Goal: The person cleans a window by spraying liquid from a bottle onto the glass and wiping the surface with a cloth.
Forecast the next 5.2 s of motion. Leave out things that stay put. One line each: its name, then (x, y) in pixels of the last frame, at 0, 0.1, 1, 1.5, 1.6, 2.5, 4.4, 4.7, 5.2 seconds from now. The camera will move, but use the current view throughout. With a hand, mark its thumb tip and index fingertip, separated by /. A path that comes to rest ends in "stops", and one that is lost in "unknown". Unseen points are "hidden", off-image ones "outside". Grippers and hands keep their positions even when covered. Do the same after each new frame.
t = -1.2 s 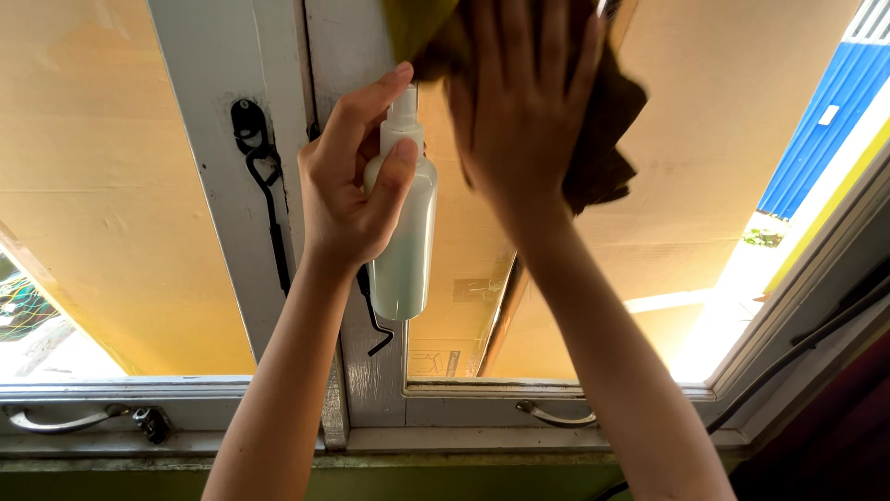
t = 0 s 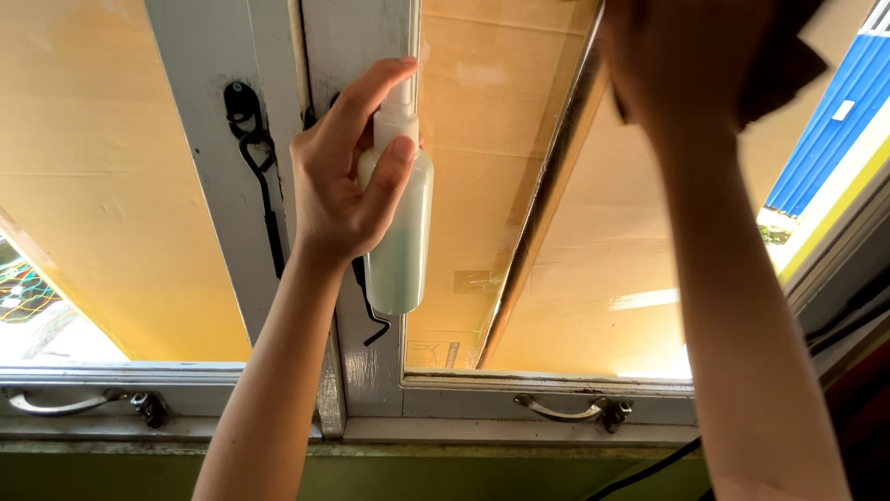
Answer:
olive green cloth: (763, 57) (786, 57) (525, 82) (543, 225) (549, 198) hidden (546, 31) (514, 55) (526, 51)

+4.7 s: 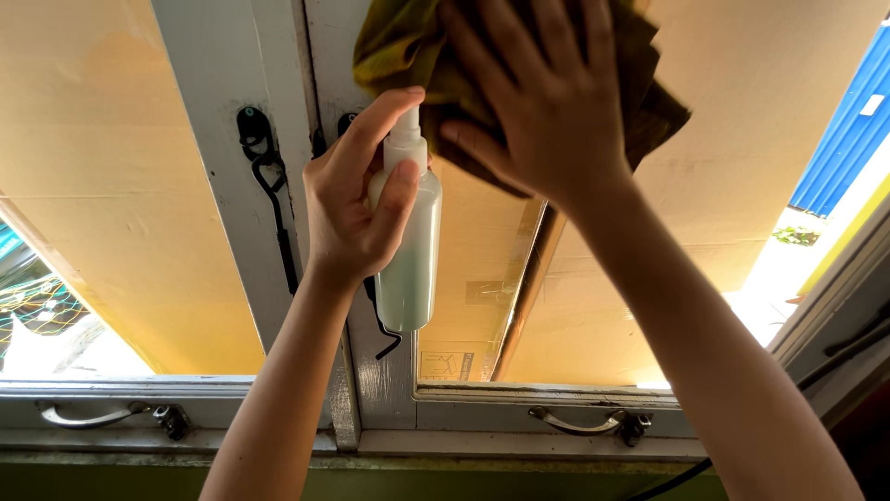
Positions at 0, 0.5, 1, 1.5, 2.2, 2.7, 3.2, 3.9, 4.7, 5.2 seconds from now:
olive green cloth: (521, 77) (533, 72) (776, 39) (794, 126) (874, 91) (816, 57) (583, 57) (760, 24) outside hidden
right hand: (452, 123)/(470, 23) (480, 104)/(485, 28) (769, 34)/(794, 13) (783, 151)/(830, 96) (817, 111)/(884, 54) outside (505, 71)/outside outside (874, 31)/outside unknown

